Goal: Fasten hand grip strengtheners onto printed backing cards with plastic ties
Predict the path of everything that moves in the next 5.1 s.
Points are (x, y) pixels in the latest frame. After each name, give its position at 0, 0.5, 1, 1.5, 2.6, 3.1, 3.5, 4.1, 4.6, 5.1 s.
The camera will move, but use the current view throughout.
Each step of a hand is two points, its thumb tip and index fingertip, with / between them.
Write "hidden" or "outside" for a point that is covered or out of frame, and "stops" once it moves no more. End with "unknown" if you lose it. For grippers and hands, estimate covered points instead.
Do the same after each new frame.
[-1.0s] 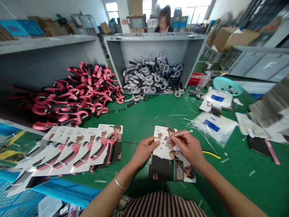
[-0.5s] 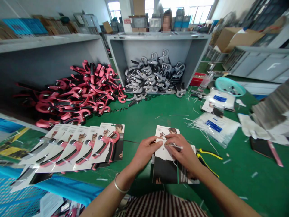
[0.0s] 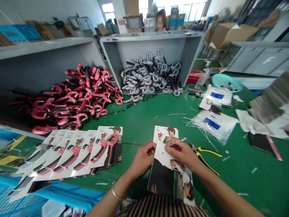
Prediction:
printed backing card: (172, 174) (172, 182) (170, 183) (170, 190) (164, 145) (174, 135) (174, 135) (167, 154) (169, 148) (170, 148)
grey hand grip strengthener: (134, 99) (134, 99) (134, 99) (134, 99) (134, 99) (135, 97) (163, 139) (166, 145) (169, 146) (171, 145)
white plastic tie: (177, 142) (168, 143) (166, 150) (165, 156) hidden hidden hidden hidden hidden hidden
left hand: (161, 154)/(157, 155) (154, 156)/(157, 156) (156, 159)/(159, 161) (158, 164)/(159, 163) (149, 140)/(149, 146) (138, 105)/(136, 105) unknown
right hand: (168, 148)/(168, 149) (164, 148)/(165, 149) (165, 152)/(163, 152) (163, 160)/(162, 156) (169, 142)/(167, 142) (169, 130)/(167, 132) (167, 153)/(162, 144) (174, 148)/(170, 138) (179, 154)/(175, 149) (173, 141)/(173, 144)

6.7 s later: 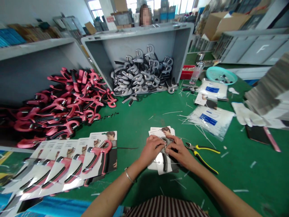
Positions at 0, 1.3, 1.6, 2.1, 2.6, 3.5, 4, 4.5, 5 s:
printed backing card: (164, 151) (164, 151) (163, 152) (164, 152) (164, 152) (162, 152) (160, 154) stops
grey hand grip strengthener: (166, 148) (165, 149) (165, 149) (165, 149) (165, 149) (161, 147) stops
left hand: (164, 145)/(167, 146) (165, 146)/(167, 141) (164, 144)/(166, 140) (165, 145)/(166, 146) (165, 148)/(167, 149) (169, 163)/(170, 161) (155, 163)/(154, 163) (158, 161)/(160, 161) (158, 162)/(160, 162)
right hand: (166, 150)/(166, 151) (167, 150)/(167, 153) (167, 151)/(168, 154) (167, 152)/(167, 154) (166, 150)/(166, 152) (167, 147)/(165, 147) (164, 161)/(163, 165) (162, 161)/(161, 162) (162, 162)/(165, 165)

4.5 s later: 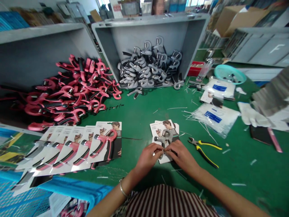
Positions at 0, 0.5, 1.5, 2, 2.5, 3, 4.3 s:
printed backing card: (165, 142) (165, 142) (167, 142) (165, 142) (164, 142) (164, 143) (156, 131)
grey hand grip strengthener: (164, 140) (165, 140) (166, 142) (164, 141) (163, 141) (163, 142) (155, 127)
yellow-handled cutting pliers: (202, 147) (202, 147) (202, 147) (202, 147) (206, 153) (182, 151) (170, 153)
left hand: (163, 152)/(164, 152) (163, 153)/(164, 153) (162, 154)/(162, 156) (154, 152)/(154, 149) (160, 144)/(160, 138) (160, 146)/(158, 140) (156, 137)/(153, 128)
right hand: (166, 152)/(165, 153) (166, 152)/(169, 156) (168, 155)/(168, 156) (177, 154)/(174, 153) (209, 153)/(200, 152) (188, 153)/(177, 138) (172, 158)/(171, 145)

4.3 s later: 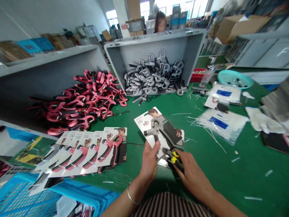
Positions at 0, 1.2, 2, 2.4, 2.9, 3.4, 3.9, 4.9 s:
printed backing card: (159, 136) (114, 144) (128, 145) stops
printed backing card: hidden (171, 148) (169, 150) (162, 150) (165, 148) (164, 153) (167, 153) (163, 156)
grey hand grip strengthener: (158, 133) (115, 142) (127, 144) stops
yellow-handled cutting pliers: (174, 159) (204, 161) stops
white plastic tie: hidden (214, 135) (183, 137) (174, 139) (174, 146) (171, 147) (174, 145) (171, 148)
left hand: (159, 142)/(156, 134) (129, 145)/(128, 138) (159, 151)/(160, 143) (155, 152)/(155, 143) (155, 144)/(157, 141) (157, 156)/(160, 153) (162, 158)/(167, 154) (160, 158)/(163, 155)
right hand: (176, 164)/(174, 151) (215, 141)/(215, 140) (183, 135)/(183, 138) (171, 141)/(171, 141) (168, 146)/(166, 147) (169, 147)/(167, 148) stops

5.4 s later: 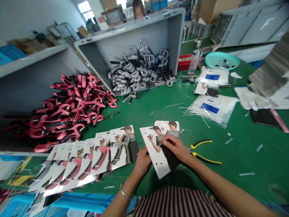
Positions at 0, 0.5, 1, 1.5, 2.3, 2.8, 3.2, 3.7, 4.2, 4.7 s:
printed backing card: (159, 151) (161, 152) (160, 147) (161, 145) (160, 143) (163, 145) (164, 146) (166, 146) (169, 147) (174, 147)
white plastic tie: (173, 105) (173, 105) (173, 105) (173, 105) (166, 101) (166, 134) (159, 133) (158, 133) (160, 129) (164, 126)
left hand: (156, 153)/(158, 150) (157, 154)/(159, 154) (156, 150)/(156, 142) (155, 148)/(153, 139) (148, 140)/(148, 137) (150, 139)/(153, 134) (152, 137)/(157, 131) (150, 134)/(154, 134) (148, 149)/(151, 149) (154, 138)/(159, 136)
right hand: (165, 142)/(162, 142) (165, 141)/(163, 142) (164, 146)/(160, 146) (165, 143)/(165, 145) (168, 104)/(167, 105) (165, 136)/(166, 137) (159, 136)/(161, 136) (158, 133)/(158, 134) (160, 132)/(160, 132) (165, 123)/(164, 121)

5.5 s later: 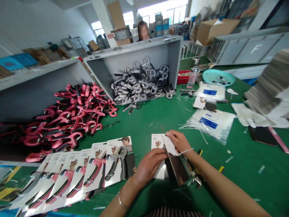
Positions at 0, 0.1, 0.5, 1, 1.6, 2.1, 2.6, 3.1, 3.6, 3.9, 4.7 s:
printed backing card: (177, 160) (174, 163) (167, 172) (161, 173) (165, 182) (165, 184) (163, 160) (167, 152) (165, 157) (163, 163) (164, 160)
pink hand grip strengthener: hidden hidden hidden (95, 129) (95, 129) (95, 129) (95, 129) (91, 126) (110, 120) (159, 153) (168, 157)
white plastic tie: hidden hidden hidden (156, 158) (163, 158) (164, 166) hidden hidden hidden hidden hidden
left hand: (161, 160)/(168, 157) (160, 161)/(166, 158) (154, 161)/(158, 163) (146, 163)/(144, 152) (150, 165)/(145, 153) (144, 158)/(146, 154) (154, 168)/(152, 167) (103, 125)/(101, 123) (113, 121)/(114, 120) (157, 139)/(160, 141) (168, 151)/(172, 151)
right hand: (166, 134)/(170, 141) (164, 136)/(169, 143) (158, 141)/(160, 149) (154, 159)/(154, 159) (155, 167)/(154, 160) (155, 167)/(156, 167) (169, 151)/(166, 151) (167, 158)/(163, 155) (170, 141)/(166, 141) (166, 154)/(173, 153) (171, 161)/(171, 164)

